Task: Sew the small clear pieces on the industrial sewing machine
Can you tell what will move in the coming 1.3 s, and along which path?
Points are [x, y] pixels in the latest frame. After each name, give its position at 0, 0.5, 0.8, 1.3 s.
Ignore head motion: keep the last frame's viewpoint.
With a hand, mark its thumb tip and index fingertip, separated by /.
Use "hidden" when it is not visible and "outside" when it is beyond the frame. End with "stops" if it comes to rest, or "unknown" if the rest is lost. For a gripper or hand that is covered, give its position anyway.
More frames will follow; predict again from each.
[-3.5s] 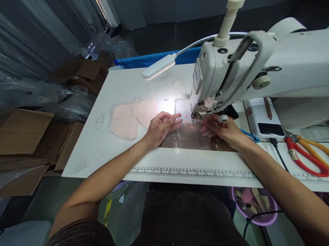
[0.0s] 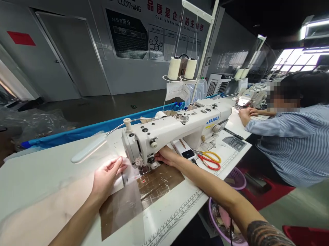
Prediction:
left hand: [125, 162]/[122, 160] [123, 166]/[119, 159] [119, 165]/[116, 160] [120, 165]/[117, 162]
right hand: [147, 145]/[145, 150] [195, 112]/[187, 109] [191, 116]/[184, 117] [187, 112]/[181, 111]

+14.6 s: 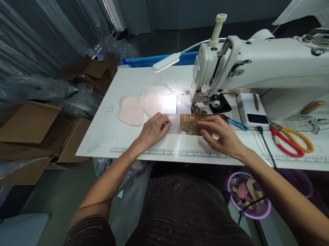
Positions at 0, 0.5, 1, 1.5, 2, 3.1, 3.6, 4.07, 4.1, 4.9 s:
clear sheer fabric piece: [172, 123] [177, 119] [186, 110] [185, 116] [184, 121] [186, 123] [188, 143] [188, 123] [187, 123] [187, 120]
left hand: [170, 125]/[168, 127] [172, 103]/[176, 98] [187, 88]/[187, 85] [175, 84]/[177, 79] [184, 104]/[184, 108] [181, 116]/[179, 115] [191, 129]/[190, 129] [183, 118]/[181, 116] [183, 116]/[181, 115] [177, 101]/[171, 105]
right hand: [203, 132]/[198, 122] [185, 129]/[177, 128] [193, 122]/[185, 124] [190, 122]/[182, 117] [192, 120]/[184, 108] [195, 111]/[195, 120] [192, 135]/[186, 134] [193, 112]/[197, 114] [193, 112]/[197, 113] [198, 105]/[197, 111]

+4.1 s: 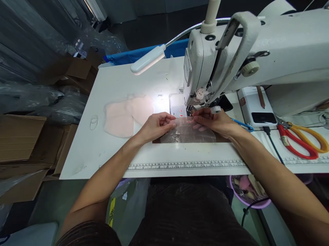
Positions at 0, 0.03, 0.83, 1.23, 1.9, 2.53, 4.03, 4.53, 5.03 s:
clear sheer fabric piece: [184, 131] [184, 131] [183, 129] [190, 145] [190, 132] [177, 129] [179, 128] [183, 127] [183, 127]
left hand: [179, 126]/[176, 122] [178, 124]/[176, 122] [169, 109]/[162, 112] [182, 137]/[172, 135] [184, 146]/[186, 132] [174, 131]/[168, 113] [173, 119]/[170, 112] [185, 123]/[188, 119] [183, 124]/[189, 114]
right hand: [189, 119]/[194, 118] [189, 118]/[194, 118] [194, 111]/[194, 115] [198, 138]/[204, 140] [201, 132]/[206, 119] [191, 134]/[182, 128] [197, 135]/[187, 135] [196, 131]/[186, 129] [195, 130]/[186, 127]

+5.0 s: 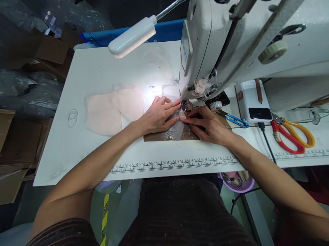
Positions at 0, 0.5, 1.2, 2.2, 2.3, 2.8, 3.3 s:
left hand: [177, 120]/[184, 109] [179, 119]/[183, 110] [179, 119]/[183, 111] [181, 127]/[182, 121] [181, 126]/[181, 125] [182, 130]/[180, 130] [180, 128]/[182, 123]

